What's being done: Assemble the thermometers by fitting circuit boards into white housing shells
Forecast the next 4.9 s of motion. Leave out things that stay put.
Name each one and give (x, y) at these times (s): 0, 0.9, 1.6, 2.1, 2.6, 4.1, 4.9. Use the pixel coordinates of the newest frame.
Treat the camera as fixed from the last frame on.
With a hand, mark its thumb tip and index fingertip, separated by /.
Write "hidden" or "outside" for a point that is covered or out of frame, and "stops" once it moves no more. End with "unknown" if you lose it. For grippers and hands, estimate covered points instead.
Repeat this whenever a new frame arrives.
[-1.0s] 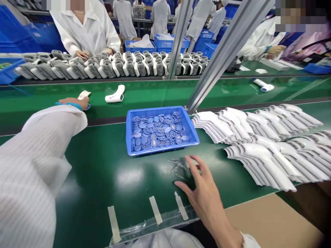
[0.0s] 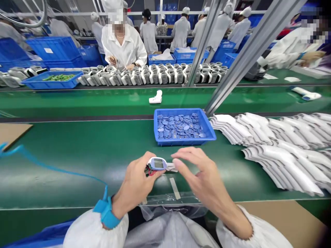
thermometer body with circuit board: (160, 165) (171, 172) (175, 177) (180, 174) (176, 170) (166, 176) (138, 160)
white housing shell: hidden hidden (266, 155) (270, 151) (263, 157) (164, 174) (135, 157)
left hand: (166, 169)/(159, 167) (168, 164)/(170, 168) (173, 169)/(177, 170) (177, 171)/(176, 170) (173, 167)/(175, 163) (169, 179)/(163, 181) (143, 152)/(142, 157)
right hand: (178, 161)/(174, 160) (198, 164)/(196, 155) (181, 171)/(178, 174) (261, 147)/(269, 148) (262, 169)/(271, 163) (169, 148)/(169, 164) (176, 120)/(172, 117)

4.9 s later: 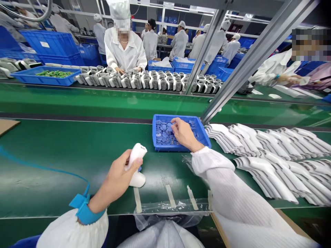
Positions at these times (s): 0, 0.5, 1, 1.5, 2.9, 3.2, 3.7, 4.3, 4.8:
thermometer body with circuit board: (137, 165) (151, 159) (164, 171) (156, 176) outside (156, 212) (163, 172) (165, 170) (165, 186)
white housing shell: (136, 163) (151, 158) (165, 170) (159, 175) outside (160, 212) (165, 173) (166, 169) (168, 185)
small blue end cap: hidden (162, 150) hidden hidden hidden (203, 199) (185, 169) hidden hidden
left hand: (141, 157)/(139, 162) (157, 161)/(156, 152) (164, 174)/(165, 168) (150, 156)/(145, 171) unknown
right hand: (174, 126)/(170, 122) (163, 152)/(158, 146) (167, 170)/(161, 163) (163, 180)/(161, 178) (187, 240)/(170, 238) (200, 198)/(189, 187) (188, 166)/(180, 163) (178, 169)/(168, 162) (170, 188)/(166, 184)

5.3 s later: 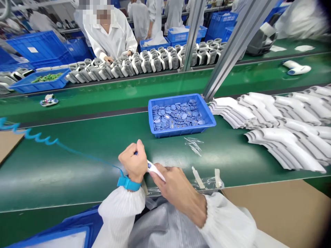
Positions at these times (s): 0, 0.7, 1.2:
thermometer body with circuit board: (153, 169) (113, 91) (137, 88)
white housing shell: (155, 170) (113, 91) (137, 88)
left hand: (141, 139)/(145, 153) (89, 86)/(96, 100) (128, 123)/(124, 123)
right hand: (153, 172)/(154, 173) (191, 163)/(187, 158) (217, 171)/(212, 166)

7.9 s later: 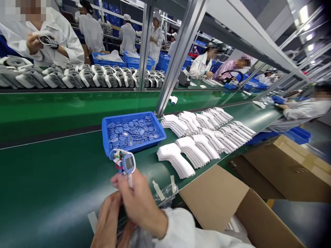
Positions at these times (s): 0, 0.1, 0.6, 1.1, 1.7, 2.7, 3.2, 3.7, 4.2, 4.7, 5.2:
thermometer body with circuit board: (125, 164) (132, 168) (133, 191) (138, 194) (135, 194) (130, 202) (130, 195) (123, 185) (127, 189) (127, 195) (116, 187)
white housing shell: (174, 153) (174, 153) (174, 153) (174, 153) (174, 153) (174, 153) (174, 153) (174, 153) (174, 154) (127, 196) (105, 195)
right hand: (119, 180)/(116, 178) (128, 178)/(124, 187) (134, 205)/(136, 216) (137, 196)/(143, 215) (134, 193)/(147, 220) (137, 203)/(150, 224) (132, 190)/(134, 193) (161, 174)/(163, 178) (179, 163)/(186, 159) (139, 196)/(137, 181) (122, 192)/(114, 179)

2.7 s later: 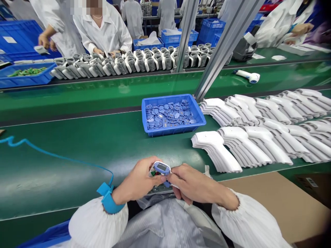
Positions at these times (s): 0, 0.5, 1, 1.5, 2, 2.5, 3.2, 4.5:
thermometer body with circuit board: (161, 172) (162, 167) (156, 157) (160, 161) (160, 166) (151, 156) (150, 162) (137, 160)
white housing shell: (215, 141) (215, 141) (215, 141) (212, 141) (160, 165) (143, 159) (146, 164) (131, 161)
left hand: (166, 177)/(165, 173) (162, 168)/(162, 169) (154, 154)/(153, 153) (161, 162)/(160, 159) (164, 164)/(162, 159) (158, 163)/(149, 159) (160, 166)/(158, 165) (134, 167)/(129, 164)
right hand: (167, 175)/(179, 196) (165, 163)/(166, 166) (194, 158)/(194, 162) (218, 153)/(226, 151) (170, 170)/(169, 157) (156, 161)/(150, 150) (148, 134)/(156, 152) (152, 124)/(152, 131)

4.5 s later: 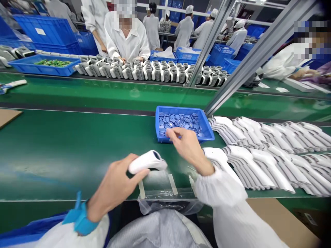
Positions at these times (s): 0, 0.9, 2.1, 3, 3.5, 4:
thermometer body with circuit board: (149, 163) (131, 164) (160, 166) (153, 173) (122, 149) (138, 88)
white housing shell: (146, 163) (130, 163) (163, 166) (155, 176) (122, 149) (138, 88)
left hand: (146, 169)/(141, 165) (134, 151)/(133, 157) (152, 152)/(149, 163) (147, 143)/(145, 159) (116, 134)/(107, 143) unknown
right hand: (167, 131)/(165, 138) (160, 130)/(162, 128) (166, 171)/(163, 165) (150, 177)/(150, 178) (191, 171)/(187, 166) (193, 161)/(192, 160)

